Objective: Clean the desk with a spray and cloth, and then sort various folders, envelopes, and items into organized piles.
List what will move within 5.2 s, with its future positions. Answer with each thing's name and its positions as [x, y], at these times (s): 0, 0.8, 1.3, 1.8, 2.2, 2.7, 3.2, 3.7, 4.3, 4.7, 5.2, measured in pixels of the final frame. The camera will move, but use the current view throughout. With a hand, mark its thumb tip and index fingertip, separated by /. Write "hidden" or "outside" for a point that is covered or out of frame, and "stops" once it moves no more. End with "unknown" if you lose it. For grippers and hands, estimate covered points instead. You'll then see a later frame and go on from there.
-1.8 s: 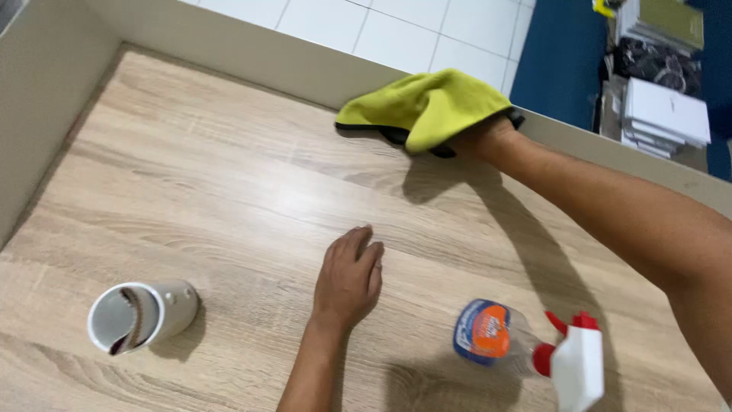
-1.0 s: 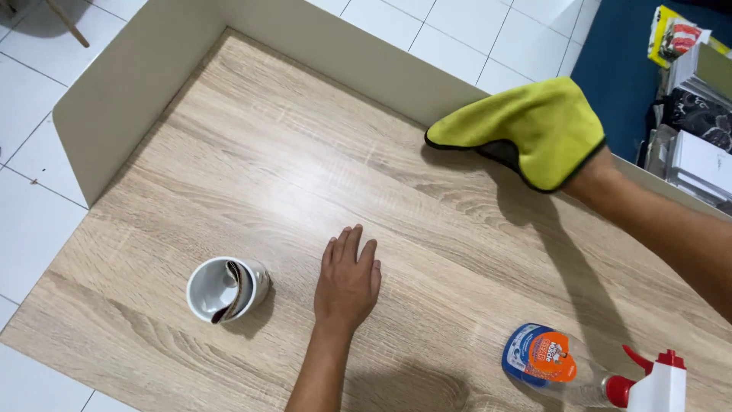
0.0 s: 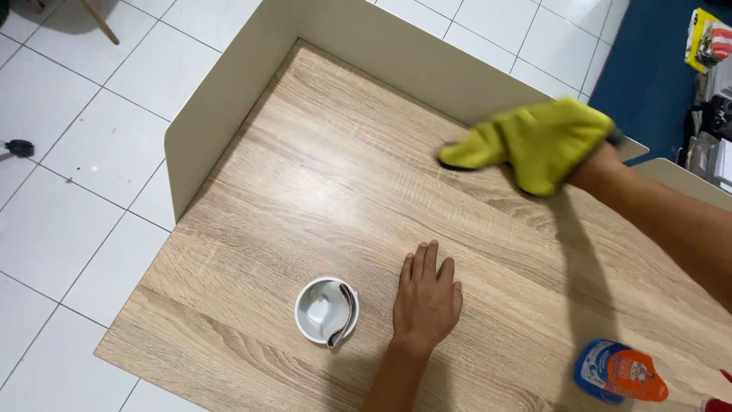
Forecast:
yellow-green and gray cleaning cloth: [538, 141] [498, 114] [377, 51] [402, 61] [349, 16] [309, 20] [188, 166] [244, 22] [292, 40] [238, 168] [217, 164]
left hand: [458, 283]/[446, 259] [337, 377]/[337, 362] [265, 252]/[264, 231] [262, 248]/[262, 225] [262, 248]/[261, 224] [264, 251]/[262, 223] [263, 248]/[259, 221] [262, 248]/[261, 222] [263, 248]/[261, 221] [263, 254]/[252, 221] [206, 336]/[215, 323]
right hand: [520, 145]/[520, 120] [488, 133]/[486, 107] [370, 61]/[366, 35] [342, 30]/outside [316, 18]/outside outside [185, 145]/[178, 145] [205, 64]/[265, 38] [235, 22]/[258, 36] [183, 182]/[232, 178] [235, 191]/[256, 178]

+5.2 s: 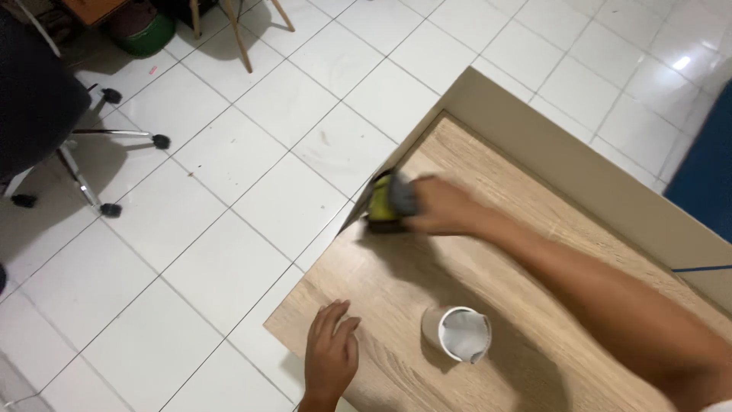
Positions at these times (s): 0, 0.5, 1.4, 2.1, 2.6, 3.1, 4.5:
yellow-green and gray cleaning cloth: [391, 201] [376, 249] [293, 330] outside outside outside outside
left hand: [348, 332]/[356, 323] [311, 349]/[317, 336] [268, 397]/[258, 376] outside outside outside [473, 402]/[435, 342]
right hand: [405, 225]/[414, 216] [376, 277]/[358, 235] [294, 371]/[274, 344] outside outside outside outside

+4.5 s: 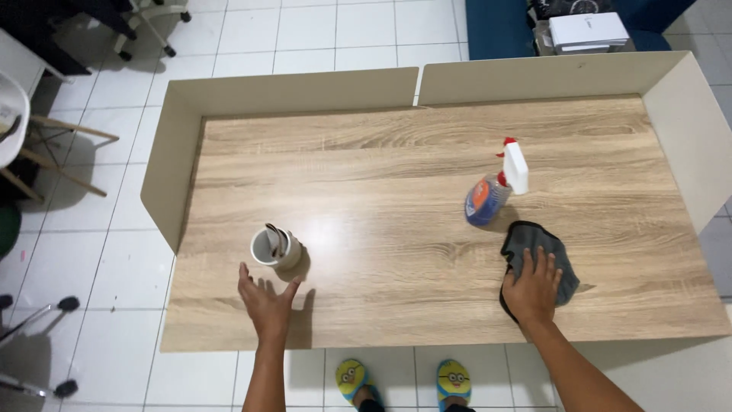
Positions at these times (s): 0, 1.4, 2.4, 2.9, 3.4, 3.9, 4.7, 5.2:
yellow-green and gray cleaning cloth: [538, 261] [532, 251] [494, 257] [372, 253] [354, 254] [363, 265] [172, 302] outside
white mug holding papers: [276, 248] [416, 105] stops
spray bottle with white and red trigger: [495, 189] [495, 189] [495, 189] [495, 189] [495, 189] [491, 187] [229, 234] outside
left hand: [300, 279]/[244, 262] [431, 117]/[407, 91] [462, 259]/[474, 238] [335, 226]/[341, 214] [299, 311]/[302, 299] [319, 269]/[299, 262] [157, 291]/[144, 274] outside
right hand: [511, 271]/[528, 249] [497, 268]/[517, 256] [486, 284]/[485, 272] [446, 239]/[446, 229] [411, 311]/[410, 293] [469, 191]/[499, 185] [216, 249]/[229, 221] outside

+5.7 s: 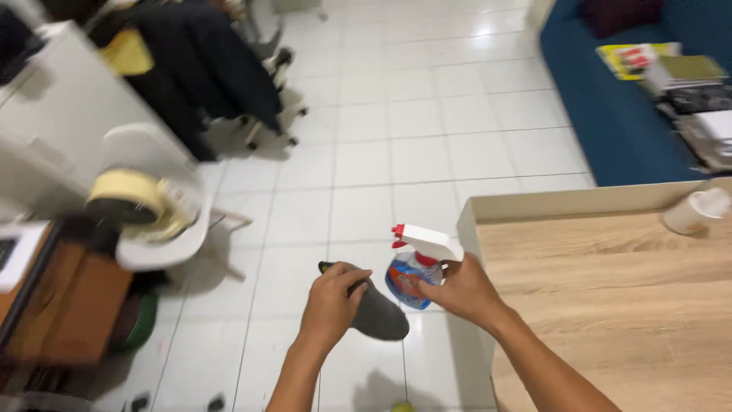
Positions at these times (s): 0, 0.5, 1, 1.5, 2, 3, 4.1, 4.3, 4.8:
yellow-green and gray cleaning cloth: [375, 311] [382, 147] [473, 93] [585, 68] outside outside outside outside outside
spray bottle with white and red trigger: [420, 267] [447, 145] [523, 110] [640, 87] outside outside outside outside outside
left hand: [365, 286]/[370, 273] [388, 129]/[397, 127] [483, 76]/[489, 78] [605, 58]/[612, 62] outside outside outside outside outside
right hand: [413, 281]/[423, 261] [434, 154]/[454, 147] [507, 109]/[531, 118] [625, 82]/[650, 95] outside outside outside outside outside

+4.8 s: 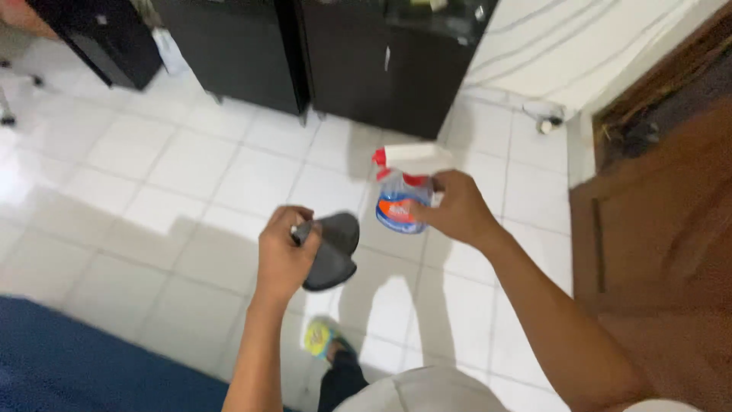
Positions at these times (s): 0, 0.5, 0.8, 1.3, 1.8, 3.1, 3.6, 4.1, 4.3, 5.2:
yellow-green and gray cleaning cloth: [331, 250] [180, 84] [152, 17] outside outside outside outside outside outside hidden
spray bottle with white and red trigger: [406, 191] [291, 74] [240, 22] outside outside hidden hidden hidden hidden hidden
left hand: [313, 223]/[306, 227] [187, 70]/[182, 69] [160, 15]/[148, 20] outside outside outside outside outside outside [294, 141]/[297, 147]
right hand: [410, 208]/[423, 185] [284, 83]/[305, 70] [233, 27]/[257, 19] outside outside outside outside outside outside [270, 183]/[276, 186]

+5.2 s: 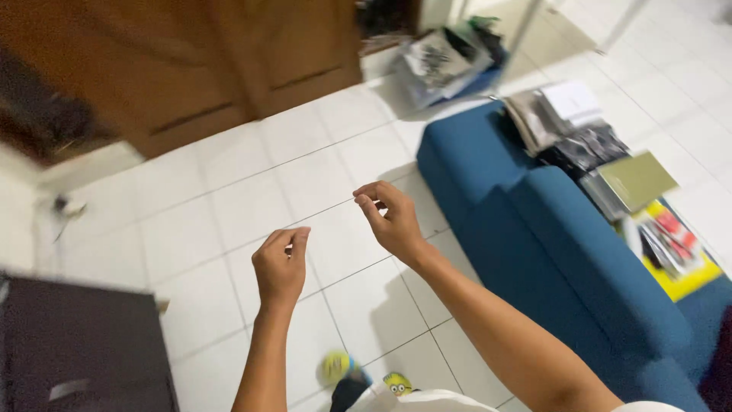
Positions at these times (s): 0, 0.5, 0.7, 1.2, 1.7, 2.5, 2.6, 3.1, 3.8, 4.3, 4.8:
left hand: [304, 229]/[306, 232] [382, 78]/[384, 81] [413, 33]/[416, 38] outside outside outside/[661, 3] outside/[679, 4] outside outside outside [687, 168]/[686, 179]
right hand: [359, 197]/[356, 198] [463, 63]/[460, 67] [493, 45]/[490, 50] [538, 7]/[535, 10] [551, 36]/[550, 39] [600, 86]/[598, 91] [608, 83]/[606, 87] [654, 56]/[654, 60] [670, 70]/[669, 75] [659, 91]/[656, 90] [630, 159]/[614, 162]

